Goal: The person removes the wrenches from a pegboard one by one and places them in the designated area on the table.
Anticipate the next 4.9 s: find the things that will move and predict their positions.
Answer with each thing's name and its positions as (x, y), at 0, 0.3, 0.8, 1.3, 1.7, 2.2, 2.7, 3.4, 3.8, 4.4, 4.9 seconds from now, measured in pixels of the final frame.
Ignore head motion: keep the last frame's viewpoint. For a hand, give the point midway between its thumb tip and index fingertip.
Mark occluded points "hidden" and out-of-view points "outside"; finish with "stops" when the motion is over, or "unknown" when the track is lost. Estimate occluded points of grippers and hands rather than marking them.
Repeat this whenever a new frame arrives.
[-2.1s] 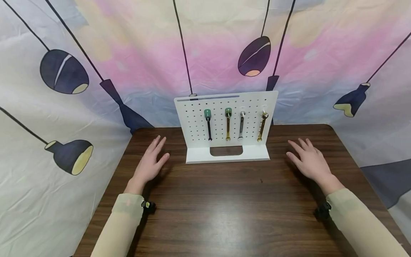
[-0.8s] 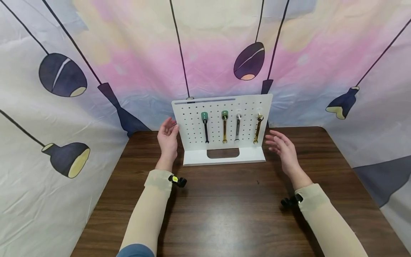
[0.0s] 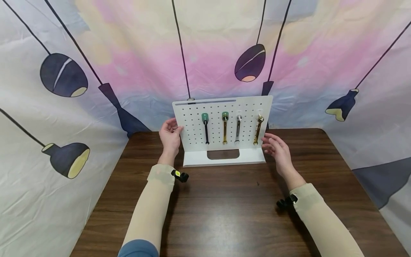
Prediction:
gold combination wrench: (258, 131) (258, 131) (258, 131) (258, 130) (258, 132) (260, 135) (261, 138) (263, 139) (264, 138) (267, 143) (275, 150)
right hand: (264, 136) (264, 135) (258, 132) (253, 131) (253, 133) (254, 136) (256, 140) (258, 140) (258, 139) (262, 141) (270, 149)

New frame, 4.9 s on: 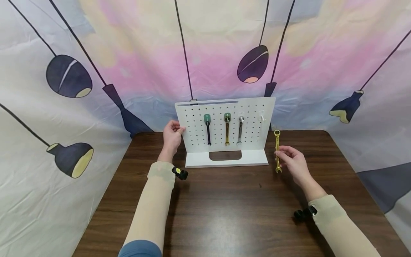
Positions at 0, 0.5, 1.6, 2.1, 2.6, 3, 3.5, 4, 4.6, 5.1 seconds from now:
gold combination wrench: (277, 151) (281, 155) (281, 157) (277, 159) (276, 160) (275, 162) stops
right hand: (273, 151) (276, 155) (276, 157) (273, 158) (272, 160) stops

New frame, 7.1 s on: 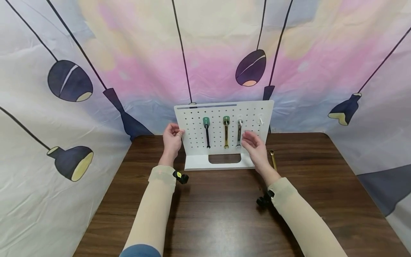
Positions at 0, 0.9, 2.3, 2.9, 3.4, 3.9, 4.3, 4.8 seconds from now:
silver combination wrench: (239, 133) (236, 134) (238, 137) (238, 140) (239, 141) stops
right hand: (239, 137) (235, 135) (234, 139) (233, 142) (234, 143) (234, 145) stops

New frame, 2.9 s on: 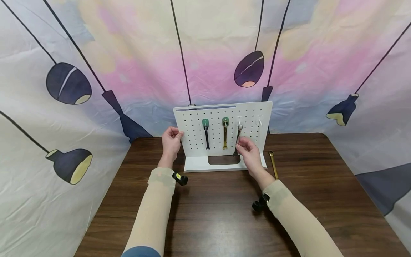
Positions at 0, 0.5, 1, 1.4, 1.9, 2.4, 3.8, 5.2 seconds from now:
silver combination wrench: (238, 141) (238, 142) (239, 143) (239, 144) (240, 145) (240, 147) (241, 146) (255, 154)
right hand: (232, 143) (233, 144) (233, 146) (234, 146) (235, 148) (236, 149) (236, 149) (250, 156)

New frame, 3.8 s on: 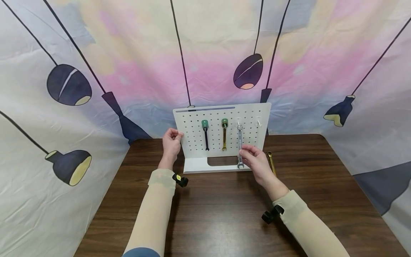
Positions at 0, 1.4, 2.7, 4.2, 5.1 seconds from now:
silver combination wrench: (240, 147) (254, 155) (271, 159) (284, 165) (281, 167)
right hand: (236, 150) (249, 157) (266, 161) (281, 165) (279, 167)

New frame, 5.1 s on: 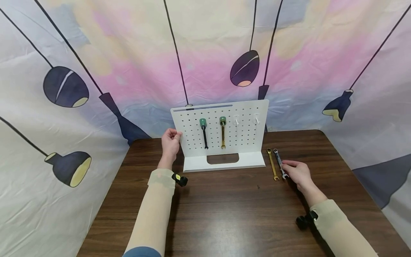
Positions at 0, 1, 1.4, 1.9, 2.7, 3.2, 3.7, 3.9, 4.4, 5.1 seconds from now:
right hand: (278, 164) (276, 165) (276, 166) (277, 165) (278, 166) (277, 166) (277, 165) (278, 160) (253, 150) (228, 143)

